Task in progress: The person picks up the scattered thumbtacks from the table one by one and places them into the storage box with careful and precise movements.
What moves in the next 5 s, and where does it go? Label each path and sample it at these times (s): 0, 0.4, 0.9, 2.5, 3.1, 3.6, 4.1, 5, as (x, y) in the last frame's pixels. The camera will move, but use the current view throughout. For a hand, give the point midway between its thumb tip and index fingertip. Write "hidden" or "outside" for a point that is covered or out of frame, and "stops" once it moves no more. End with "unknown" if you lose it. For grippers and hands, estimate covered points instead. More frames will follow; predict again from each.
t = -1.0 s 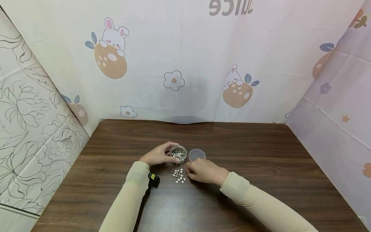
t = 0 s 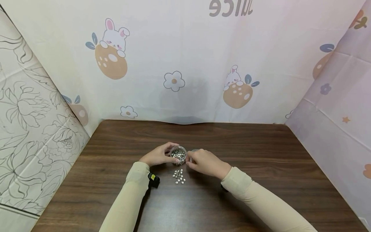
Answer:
silver thumbtack: (187, 162) (185, 158) (182, 153) hidden hidden hidden hidden hidden
silver thumbtack: hidden hidden hidden hidden hidden (181, 172) (181, 172) (185, 160)
right hand: (192, 164) (191, 160) (188, 154) (189, 168) (188, 173) (188, 173) (188, 173) (190, 161)

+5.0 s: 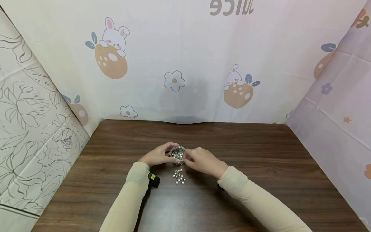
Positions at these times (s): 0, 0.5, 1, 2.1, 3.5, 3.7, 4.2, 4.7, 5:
silver thumbtack: (185, 160) (183, 152) (180, 150) hidden hidden hidden hidden hidden hidden
silver thumbtack: (181, 170) (181, 170) (181, 170) (181, 170) (181, 170) (181, 170) (183, 166) (184, 158) (184, 155)
right hand: (190, 161) (189, 154) (186, 151) (189, 161) (187, 172) (188, 170) (189, 165) (190, 159) (190, 156)

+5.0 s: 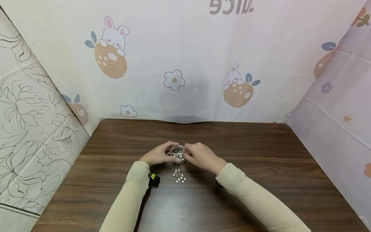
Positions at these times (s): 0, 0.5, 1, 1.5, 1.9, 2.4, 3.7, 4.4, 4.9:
silver thumbtack: (184, 179) (184, 179) (184, 179) (184, 179) (184, 179) (184, 179) (184, 176) (185, 157) (182, 151)
right hand: (190, 155) (188, 151) (187, 150) (190, 155) (189, 169) (190, 180) (191, 177) (191, 158) (187, 152)

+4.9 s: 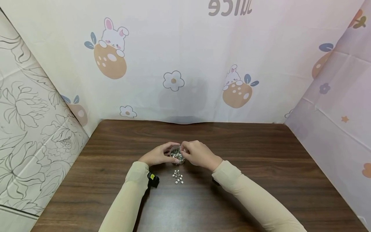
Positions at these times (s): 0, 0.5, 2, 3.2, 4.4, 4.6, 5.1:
silver thumbtack: (181, 176) (181, 176) (181, 176) (181, 175) (182, 155) (181, 153) (179, 151)
right hand: (187, 153) (183, 150) (187, 174) (188, 175) (188, 156) (187, 155) (185, 152)

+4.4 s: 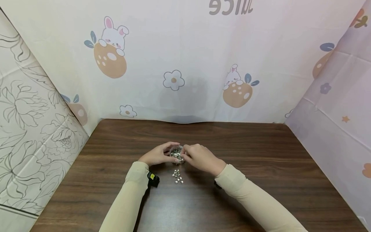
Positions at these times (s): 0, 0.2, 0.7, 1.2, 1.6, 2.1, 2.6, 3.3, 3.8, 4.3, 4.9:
silver thumbtack: (182, 182) (182, 182) (182, 182) (182, 182) (182, 182) (182, 182) (182, 182) (181, 181) (181, 180) (182, 176) (183, 156)
right hand: (188, 156) (187, 154) (185, 152) (183, 151) (183, 150) (185, 160) (186, 176) (188, 182) (188, 180) (188, 177) (189, 158)

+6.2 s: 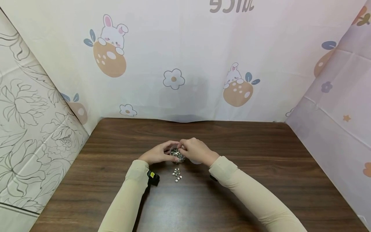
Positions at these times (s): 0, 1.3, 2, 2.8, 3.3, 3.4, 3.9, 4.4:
silver thumbtack: (180, 177) (180, 176) (180, 178) (180, 177) (182, 171) (182, 169) (185, 154) (185, 149)
right hand: (184, 150) (186, 177) (187, 179) (186, 178) (188, 171) (188, 169) (192, 156) (191, 151)

